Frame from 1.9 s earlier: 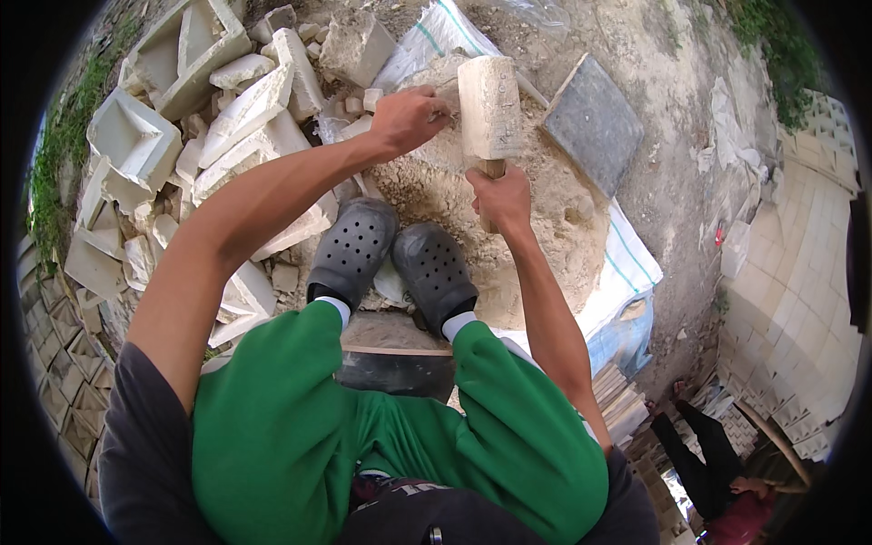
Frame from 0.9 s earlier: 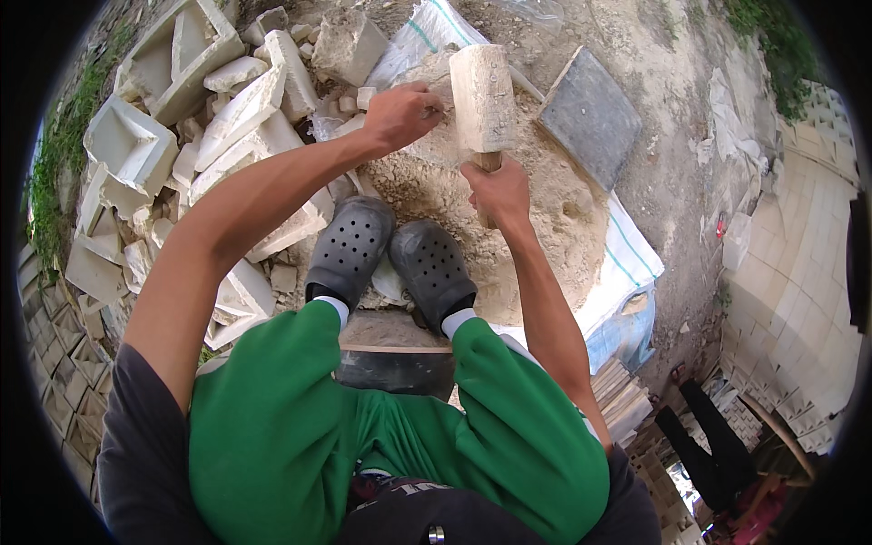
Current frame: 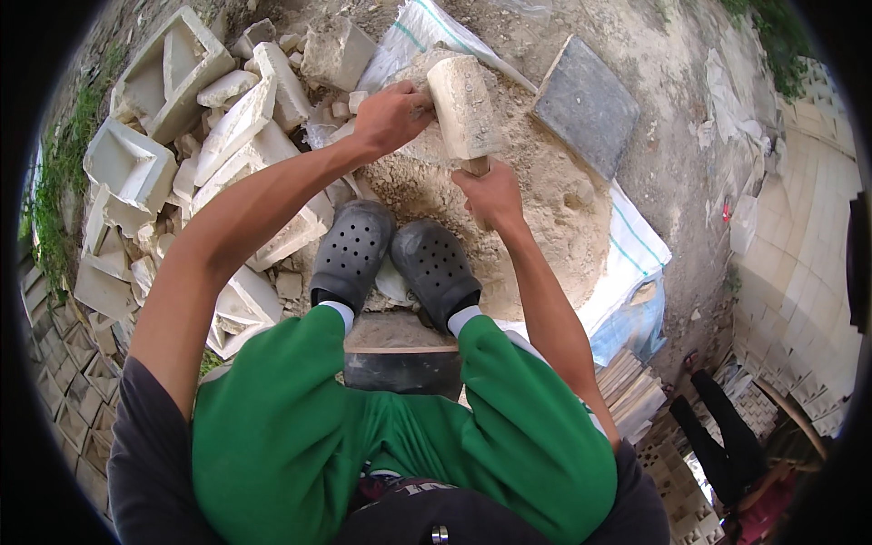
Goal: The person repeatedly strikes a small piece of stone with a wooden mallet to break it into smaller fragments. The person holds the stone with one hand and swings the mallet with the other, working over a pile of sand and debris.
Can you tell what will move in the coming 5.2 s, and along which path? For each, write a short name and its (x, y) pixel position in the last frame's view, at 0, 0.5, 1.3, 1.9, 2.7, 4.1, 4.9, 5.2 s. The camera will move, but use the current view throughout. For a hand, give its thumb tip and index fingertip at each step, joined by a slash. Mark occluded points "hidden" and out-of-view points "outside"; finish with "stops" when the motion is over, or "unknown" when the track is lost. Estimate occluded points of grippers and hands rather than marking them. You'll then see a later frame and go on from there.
wooden mallet: (466, 119) (483, 121) (503, 98) (490, 101) (479, 106) (489, 95) (464, 106) (483, 108)
right hand: (458, 173)/(467, 175) (470, 174)/(480, 176) (468, 155)/(478, 162) (461, 158)/(472, 164) (464, 164)/(474, 168) (467, 155)/(479, 155) (454, 161)/(470, 160) (458, 164)/(473, 162)

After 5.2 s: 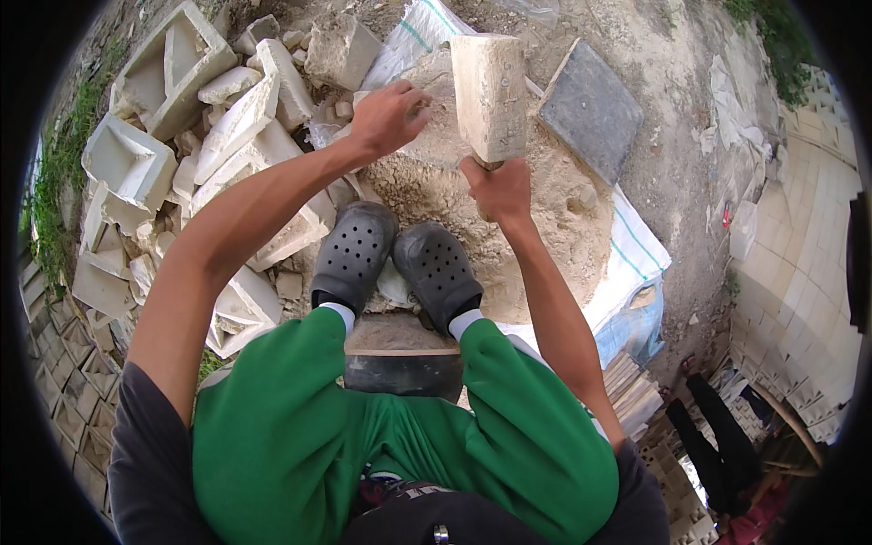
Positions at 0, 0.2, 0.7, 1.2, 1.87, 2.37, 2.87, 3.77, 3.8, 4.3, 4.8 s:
wooden mallet: (488, 110) (473, 111) (479, 107) (480, 112) (489, 118) (492, 114) (486, 109) (492, 106) (492, 105) (488, 105) (515, 111)
small stone piece: (416, 109) (419, 106) (416, 107) (418, 108) (431, 116) (427, 112) (415, 122) (420, 116) (421, 116) (422, 110) (436, 111)
left hand: (427, 112)/(427, 101) (428, 110)/(427, 102) (428, 111)/(425, 105) (430, 112)/(426, 105) (442, 123)/(441, 114) (437, 119)/(436, 102) (428, 127)/(426, 106) (429, 119)/(426, 111) (429, 119)/(426, 111) (431, 112)/(429, 106) (442, 112)/(442, 106)
right hand: (463, 166)/(477, 164) (461, 166)/(474, 164) (463, 164)/(473, 168) (465, 165)/(474, 168) (472, 169)/(480, 174) (473, 165)/(482, 169) (469, 167)/(483, 165) (466, 165)/(478, 170) (463, 166)/(478, 168) (463, 161)/(476, 164) (484, 160)/(490, 166)

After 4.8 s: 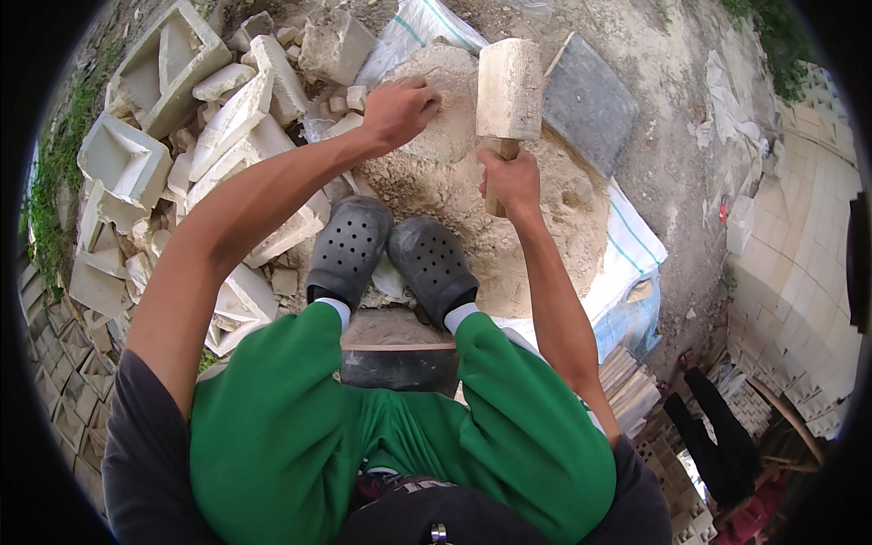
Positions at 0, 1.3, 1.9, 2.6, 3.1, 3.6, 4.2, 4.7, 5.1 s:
wooden mallet: (508, 105) (480, 101) (462, 103) (488, 104) (486, 93) (481, 86) (480, 92) (456, 98) (482, 93)
small stone piece: (429, 105) (406, 110) (407, 111) (421, 107) (417, 105) (403, 103) (407, 107) (404, 105) (400, 103)
left hand: (436, 107)/(436, 101) (413, 117)/(415, 102) (414, 117)/(416, 109) (429, 110)/(428, 104) (425, 109)/(427, 98) (412, 108)/(411, 101) (415, 110)/(413, 103) (410, 111)/(408, 102) (408, 107)/(404, 100)
right hand: (478, 154)/(484, 160) (450, 158)/(467, 156) (454, 156)/(469, 152) (467, 158)/(473, 160) (458, 154)/(473, 155) (455, 147)/(471, 145) (456, 152)/(468, 156) (444, 157)/(465, 152) (457, 151)/(470, 148)

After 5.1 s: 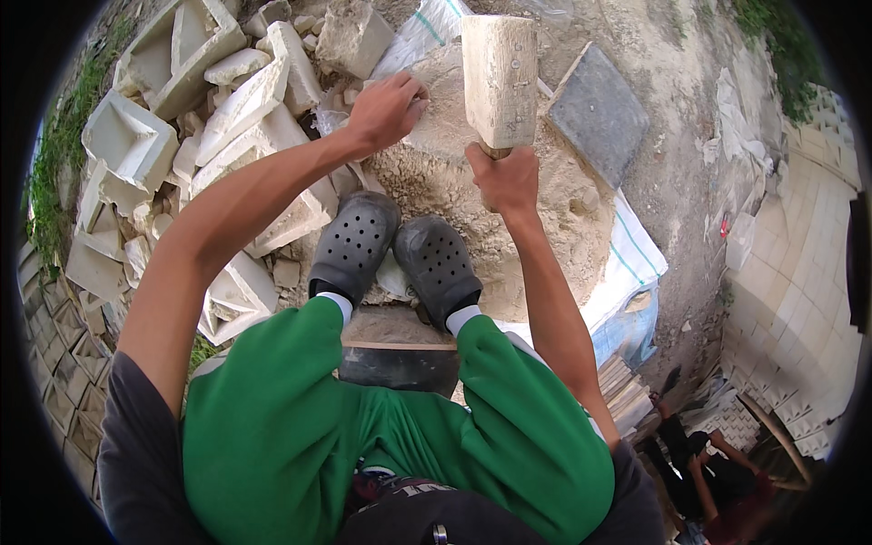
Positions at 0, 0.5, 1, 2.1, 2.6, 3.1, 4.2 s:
wooden mallet: (499, 95) (499, 103) (495, 105) (479, 97) (486, 97) (486, 100) (495, 105)
left hand: (423, 104)/(419, 98) (426, 100)/(421, 94) (427, 102)/(422, 95) (432, 110)/(431, 102) (425, 104)/(425, 98) (377, 62)/(377, 56) (392, 175)/(391, 172)

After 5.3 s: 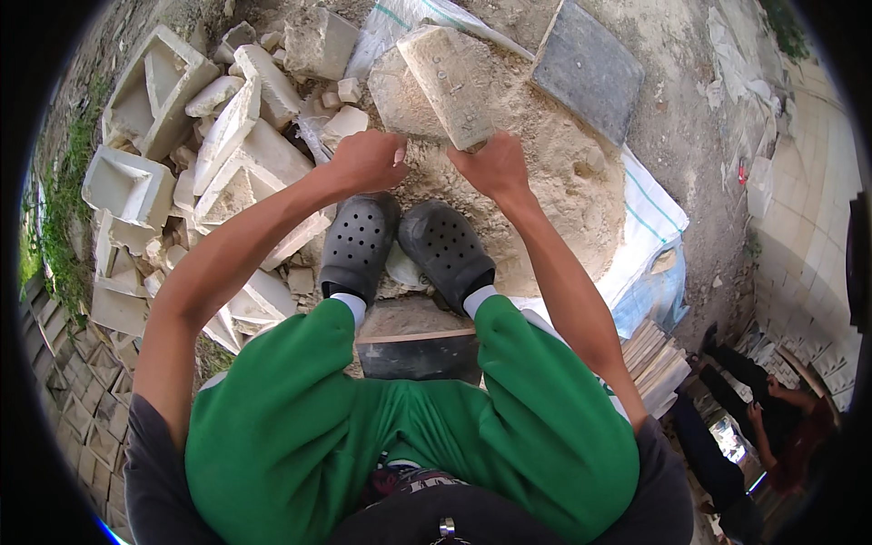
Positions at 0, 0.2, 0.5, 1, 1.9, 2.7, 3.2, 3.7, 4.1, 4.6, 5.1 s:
wooden mallet: (448, 94) (449, 89) (504, 101) (486, 79) (512, 90) (515, 89) (527, 88) (527, 88) (527, 85) (541, 78) (547, 85)
left hand: (394, 163)/(393, 156) (401, 127)/(399, 125) (415, 82)/(411, 74) (415, 73)/(413, 69) (430, 68)/(424, 60) (441, 96)/(436, 84) (449, 127)/(441, 117) (473, 137)/(466, 127) (483, 154)/(480, 141) (482, 155)/(476, 145) (484, 169)/(482, 155)
right hand: (451, 150)/(469, 141) (453, 149)/(467, 143) (487, 154)/(497, 157) (486, 137)/(500, 123) (498, 143)/(506, 141) (498, 143)/(505, 145) (505, 138)/(511, 143) (504, 140)/(511, 144) (504, 136)/(512, 141) (514, 129)/(519, 134) (518, 134)/(524, 139)

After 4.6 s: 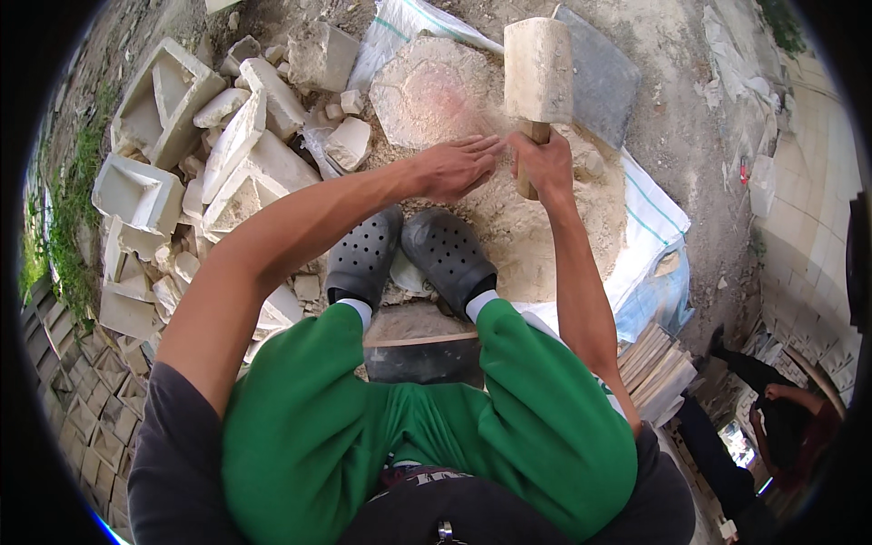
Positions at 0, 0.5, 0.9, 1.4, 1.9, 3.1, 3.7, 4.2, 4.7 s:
wooden mallet: (538, 86) (545, 92) (527, 102) (496, 110) (465, 107) (450, 106) stops
small grey stone fragment: hidden hidden hidden (407, 103) (410, 108) (408, 111) (396, 115) (382, 110) (384, 111)
left hand: (483, 163)/(477, 153) (485, 176)/(483, 163) (424, 99)/(420, 93) (418, 105)/(410, 94) (427, 109)/(422, 99) (422, 112)/(417, 104) (406, 113)/(405, 104) (390, 104)/(389, 94) (393, 107)/(391, 97)
right hand: (513, 136)/(518, 141) (517, 141)/(523, 146) (507, 154)/(514, 157) (483, 165)/(495, 167) (460, 168)/(475, 160) (449, 162)/(462, 155) (452, 156)/(465, 152) stops

